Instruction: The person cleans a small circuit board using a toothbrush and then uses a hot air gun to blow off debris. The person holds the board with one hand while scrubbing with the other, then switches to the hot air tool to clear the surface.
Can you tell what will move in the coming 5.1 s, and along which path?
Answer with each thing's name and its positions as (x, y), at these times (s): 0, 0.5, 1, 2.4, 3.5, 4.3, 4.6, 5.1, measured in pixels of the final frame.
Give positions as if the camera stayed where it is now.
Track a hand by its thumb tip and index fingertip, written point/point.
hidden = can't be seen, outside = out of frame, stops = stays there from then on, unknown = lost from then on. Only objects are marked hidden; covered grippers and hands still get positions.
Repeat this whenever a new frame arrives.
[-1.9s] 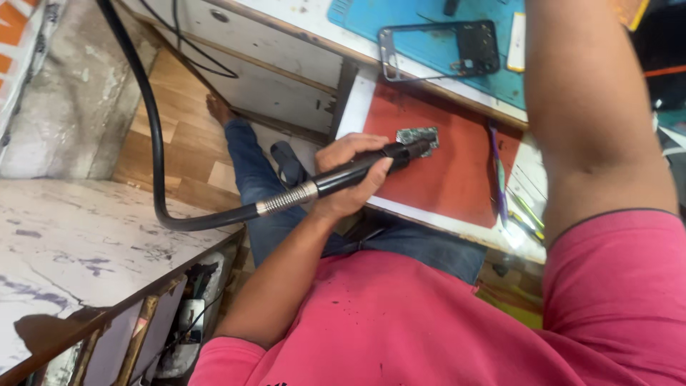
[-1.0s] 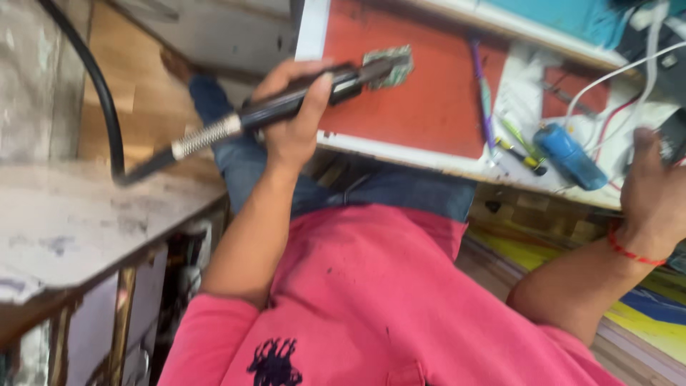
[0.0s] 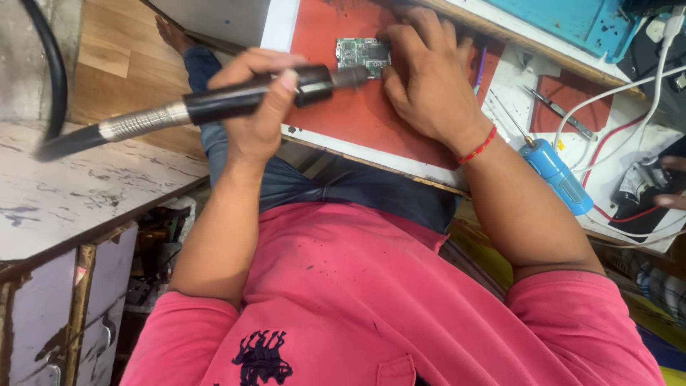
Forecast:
black hot air gun with hose: (260, 94) (246, 90) (257, 90) (261, 108) (265, 112) (266, 114) (250, 99) (238, 81)
left hand: (284, 68)/(286, 60) (282, 72)/(280, 60) (291, 74)/(287, 59) (284, 86)/(278, 69) (292, 88)/(286, 72) (296, 94)/(287, 76) (279, 72)/(269, 56) (278, 71)/(269, 58)

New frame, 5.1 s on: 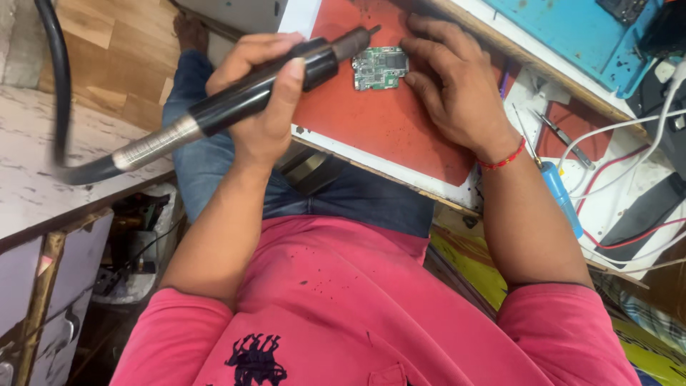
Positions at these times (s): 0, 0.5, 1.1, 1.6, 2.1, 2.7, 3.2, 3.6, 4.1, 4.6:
black hot air gun with hose: (266, 88) (271, 102) (259, 90) (267, 104) (273, 107) (291, 97) (282, 94) (276, 88) (274, 84) (285, 91)
left hand: (309, 81)/(299, 67) (310, 93)/(304, 76) (291, 69)/(286, 56) (305, 103)/(298, 83) (304, 92)/(296, 75) (325, 89)/(319, 70) (323, 85)/(311, 61) (316, 78)/(306, 58) (313, 76)/(307, 61) (324, 81)/(311, 60)
right hand: (411, 82)/(407, 48) (408, 84)/(404, 50) (396, 87)/(406, 37) (402, 93)/(407, 43) (404, 92)/(409, 41) (413, 88)/(412, 54) (414, 80)/(412, 44) stops

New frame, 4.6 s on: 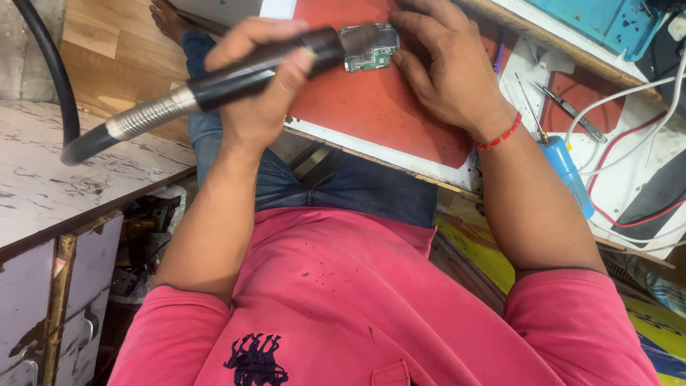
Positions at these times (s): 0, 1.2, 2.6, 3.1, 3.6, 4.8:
black hot air gun with hose: (268, 72) (278, 83) (264, 84) (264, 80) (268, 82) (280, 90)
left hand: (307, 59)/(295, 39) (313, 69)/(302, 48) (295, 58)/(290, 48) (296, 52)/(289, 41) (301, 59)/(295, 44) (314, 68)/(305, 53)
right hand: (407, 57)/(400, 21) (403, 54)/(402, 19) (399, 76)/(394, 28) (413, 62)/(403, 23) (405, 58)/(404, 24) (403, 57)/(402, 18)

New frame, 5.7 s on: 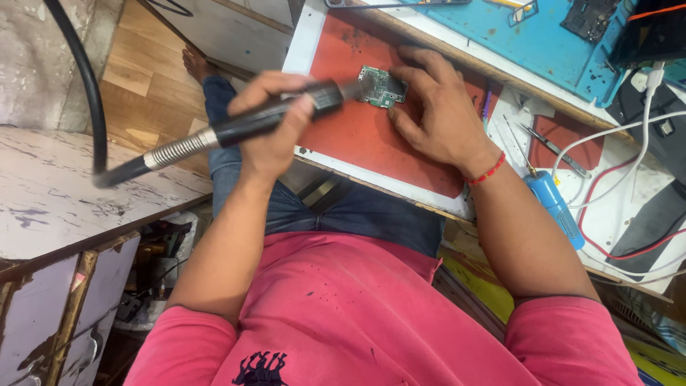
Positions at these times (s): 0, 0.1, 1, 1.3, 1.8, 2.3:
black hot air gun with hose: (279, 116) (277, 126) (282, 122) (285, 129) (272, 130) (282, 128)
small green circuit board: (383, 87) (382, 89) (372, 92) stops
right hand: (395, 114)/(396, 70) (398, 116)/(393, 72) (398, 108)/(397, 73) (395, 107)/(393, 77) (402, 98)/(396, 65) (400, 106)/(396, 69)

